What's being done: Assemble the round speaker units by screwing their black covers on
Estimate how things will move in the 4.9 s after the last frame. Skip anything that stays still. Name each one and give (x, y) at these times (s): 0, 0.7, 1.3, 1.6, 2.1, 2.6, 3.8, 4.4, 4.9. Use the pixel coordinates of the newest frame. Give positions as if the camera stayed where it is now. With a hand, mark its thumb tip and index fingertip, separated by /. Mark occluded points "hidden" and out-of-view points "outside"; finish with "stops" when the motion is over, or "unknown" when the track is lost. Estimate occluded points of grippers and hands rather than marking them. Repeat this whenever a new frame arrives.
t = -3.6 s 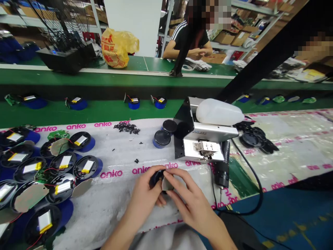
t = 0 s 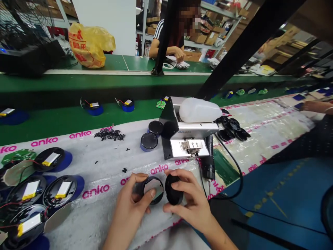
round blue speaker unit: (151, 190) (150, 190) (145, 193) (145, 192) (151, 190) (157, 184) stops
round black cover: (174, 189) (162, 193) (149, 195) (149, 192) (152, 190) (158, 184) stops
black electric screwdriver: (209, 158) (209, 158) (209, 158) (209, 158) (207, 156) outside (226, 195) (232, 196) (279, 163)
left hand: (156, 186)/(149, 183) (153, 186)/(149, 183) (141, 192)/(147, 181) (152, 198)/(150, 183) (156, 185)/(150, 176) (162, 179)/(156, 171) (163, 182)/(162, 172) (162, 183)/(162, 173) (158, 183)/(156, 170)
right hand: (166, 209)/(171, 187) (160, 209)/(150, 190) (151, 215)/(133, 182) (150, 214)/(135, 183) (208, 151)/(211, 150) outside/(281, 139) (227, 226)/(192, 171) (248, 233)/(192, 173) outside/(238, 147)

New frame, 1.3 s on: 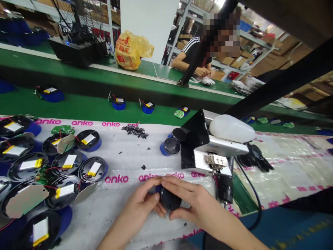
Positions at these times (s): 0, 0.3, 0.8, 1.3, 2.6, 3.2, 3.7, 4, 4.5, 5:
round blue speaker unit: (165, 194) (164, 194) (170, 193) (175, 189) (177, 191) (176, 191) (176, 189) (178, 197) stops
round black cover: (171, 197) (169, 196) (177, 193) (184, 189) (184, 186) (184, 191) (186, 192) (190, 197) (189, 194) (189, 193)
black electric screwdriver: (227, 181) (227, 181) (225, 175) outside (272, 214) (281, 219) outside outside (293, 178) (281, 208)
left hand: (163, 192)/(166, 183) (172, 201)/(168, 186) (178, 189)/(168, 180) (183, 185)/(173, 177) (184, 188)/(182, 179) (182, 189)/(181, 180) (177, 188)/(175, 175) (183, 205)/(178, 178) (186, 210)/(180, 181) (186, 208)/(184, 181)
right hand: (169, 218)/(158, 180) (167, 217)/(158, 181) (229, 171)/(231, 170) outside (298, 240)/(239, 182) outside/(239, 184) outside/(291, 172) outside/(268, 154) (312, 221)/(226, 165) (271, 230)/(210, 173)

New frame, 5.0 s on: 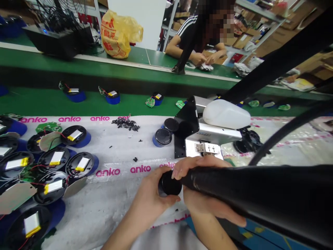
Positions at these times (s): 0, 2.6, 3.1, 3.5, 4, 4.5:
round blue speaker unit: (169, 185) hidden hidden outside stops
round black cover: (171, 183) hidden hidden hidden outside outside
black electric screwdriver: (260, 194) hidden (257, 165) (229, 154) (227, 159) (227, 159)

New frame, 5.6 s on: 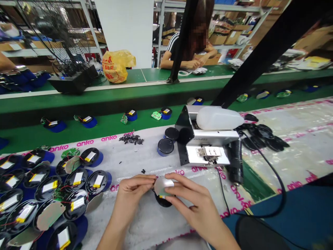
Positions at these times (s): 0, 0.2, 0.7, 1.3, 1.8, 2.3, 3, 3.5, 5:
left hand: (154, 183)/(154, 181) (153, 185)/(156, 185) (158, 190)/(160, 171) (168, 208)/(169, 179) (172, 187)/(168, 179) (170, 190)/(171, 180) (164, 186)/(167, 176) (167, 186)/(166, 176) unknown
right hand: (169, 196)/(164, 193) (171, 199)/(164, 196) (177, 197)/(167, 175) (177, 207)/(174, 190) (175, 218)/(171, 197) (174, 202)/(168, 187) (171, 201)/(161, 191) (171, 196)/(163, 188) (223, 142)/(222, 128)

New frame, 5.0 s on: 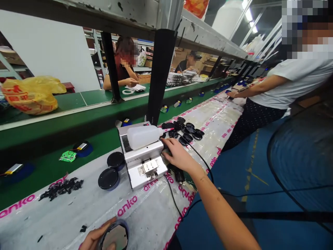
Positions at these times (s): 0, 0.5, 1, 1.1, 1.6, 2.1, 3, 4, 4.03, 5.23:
round blue speaker unit: hidden hidden (111, 246) (113, 241) (112, 245) (111, 245) (105, 249) (114, 245) (114, 243) (121, 233)
round black cover: (166, 142) (165, 140) (161, 202) (150, 218) (131, 238) (124, 243) (111, 246) (116, 242) (116, 241) (123, 233)
right hand: (163, 150)/(159, 138) (167, 151)/(165, 134) (160, 221)/(159, 177) (144, 239)/(143, 202) outside/(123, 225) outside/(112, 241) outside/(100, 230) (167, 170)/(170, 152) (169, 165)/(175, 150) (168, 178)/(161, 154)

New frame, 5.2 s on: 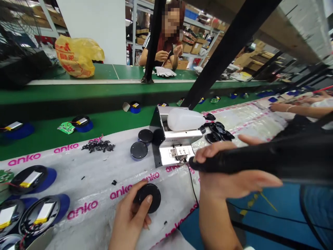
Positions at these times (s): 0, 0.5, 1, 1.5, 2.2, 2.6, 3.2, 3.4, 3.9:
black electric screwdriver: (268, 160) (245, 194) (230, 201) (218, 207) (246, 148) (218, 162) (213, 175) (222, 145) (234, 134)
round blue speaker unit: (148, 198) (149, 198) (148, 199) (149, 199) (149, 201) (150, 201) (149, 200) (149, 200) (153, 203)
left hand: (152, 193)/(148, 184) (151, 195)/(148, 183) (150, 195)/(151, 183) (150, 195)/(151, 182) (155, 203)/(146, 182) (155, 207)/(148, 184) (154, 205)/(149, 185) (153, 205)/(147, 182) (160, 207)/(147, 181)

